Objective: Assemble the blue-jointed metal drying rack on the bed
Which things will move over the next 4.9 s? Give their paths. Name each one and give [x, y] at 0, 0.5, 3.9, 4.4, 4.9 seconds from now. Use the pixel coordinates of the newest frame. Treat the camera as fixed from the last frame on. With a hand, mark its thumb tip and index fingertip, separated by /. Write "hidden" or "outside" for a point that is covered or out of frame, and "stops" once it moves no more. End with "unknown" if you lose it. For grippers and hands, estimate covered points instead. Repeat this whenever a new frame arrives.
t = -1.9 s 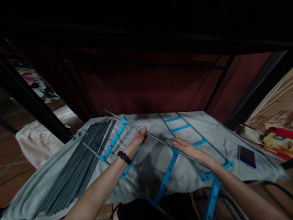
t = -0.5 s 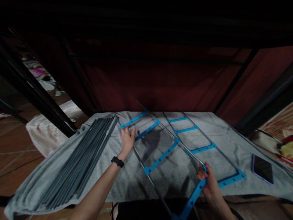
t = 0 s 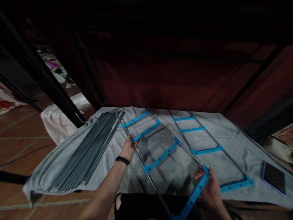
ladder-shaped rack frame with blue crossbars: [162, 156] [162, 155] hidden [142, 152] [142, 154]
right hand: [207, 168]/[201, 170] [191, 184]/[189, 194] unknown

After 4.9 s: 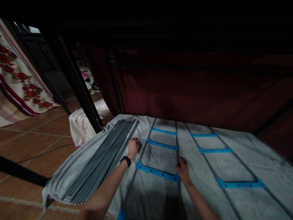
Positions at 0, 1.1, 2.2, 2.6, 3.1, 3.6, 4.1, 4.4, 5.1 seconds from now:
ladder-shaped rack frame with blue crossbars: [158, 172] [162, 175] [162, 175] [162, 175] [162, 174] [164, 173] [169, 170] [174, 168] [178, 174]
gray metal rod: hidden [157, 168] [215, 152] [240, 150] [240, 149] [243, 150] [250, 166] [257, 175] [270, 188]
gray metal rod: hidden [154, 174] [131, 159] [134, 159] stops
right hand: [178, 165]/[177, 159] [168, 156]/[167, 156] [210, 147]/[210, 156] [227, 145]/[225, 155] [220, 147]/[219, 157] [218, 149]/[217, 159] [234, 158]/[231, 168] [242, 165]/[237, 174] [246, 175]/[243, 185]

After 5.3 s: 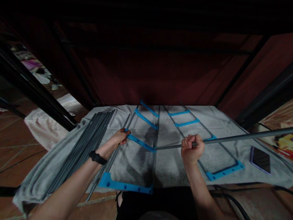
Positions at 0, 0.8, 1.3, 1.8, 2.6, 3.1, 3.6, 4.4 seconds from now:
ladder-shaped rack frame with blue crossbars: [140, 143] [140, 142] [142, 141] [142, 141] [135, 145] [132, 145] [133, 151] [137, 154]
gray metal rod: [207, 142] [205, 137] [205, 135] [207, 136] [204, 142] [217, 142] [199, 119] [185, 99]
left hand: [131, 131]/[129, 134] [134, 131]/[131, 135] [135, 129]/[132, 134] [136, 128]/[133, 133] [132, 125]/[131, 129] [129, 125]/[127, 129] [119, 137]/[119, 139] [123, 144]/[123, 145]
right hand: [196, 137]/[193, 145] [196, 134]/[194, 141] [195, 132]/[194, 139] [196, 134]/[195, 139] [190, 139]/[190, 145] [208, 135]/[205, 140] [184, 118]/[183, 122] [168, 107]/[168, 112]

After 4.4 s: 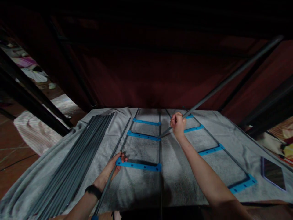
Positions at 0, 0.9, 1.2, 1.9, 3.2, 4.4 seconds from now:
ladder-shaped rack frame with blue crossbars: [139, 166] [138, 166] [137, 169] [137, 167] [128, 168] [126, 170]
gray metal rod: [196, 106] [158, 92] [168, 98] [172, 99] [188, 109] [161, 97]
left hand: [123, 153]/[123, 155] [123, 154]/[123, 157] [123, 154]/[122, 157] [123, 154]/[124, 157] [115, 145]/[115, 151] [113, 148]/[116, 153]
right hand: [175, 114]/[175, 120] [151, 115]/[158, 121] [157, 111]/[161, 118] [160, 113]/[162, 120] [170, 126]/[172, 119] [144, 152]/[140, 152]

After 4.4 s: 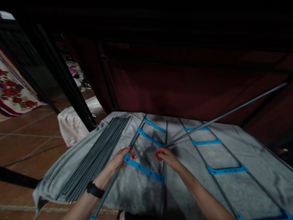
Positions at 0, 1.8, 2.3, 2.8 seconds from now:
ladder-shaped rack frame with blue crossbars: [144, 169] [155, 176] stops
gray metal rod: hidden [129, 160] [155, 164] [193, 170]
left hand: [132, 148]/[133, 152] [116, 172]/[116, 173] unknown
right hand: [158, 156]/[155, 155] [160, 161]/[158, 160] [140, 195]/[137, 179] [185, 162]/[185, 174]

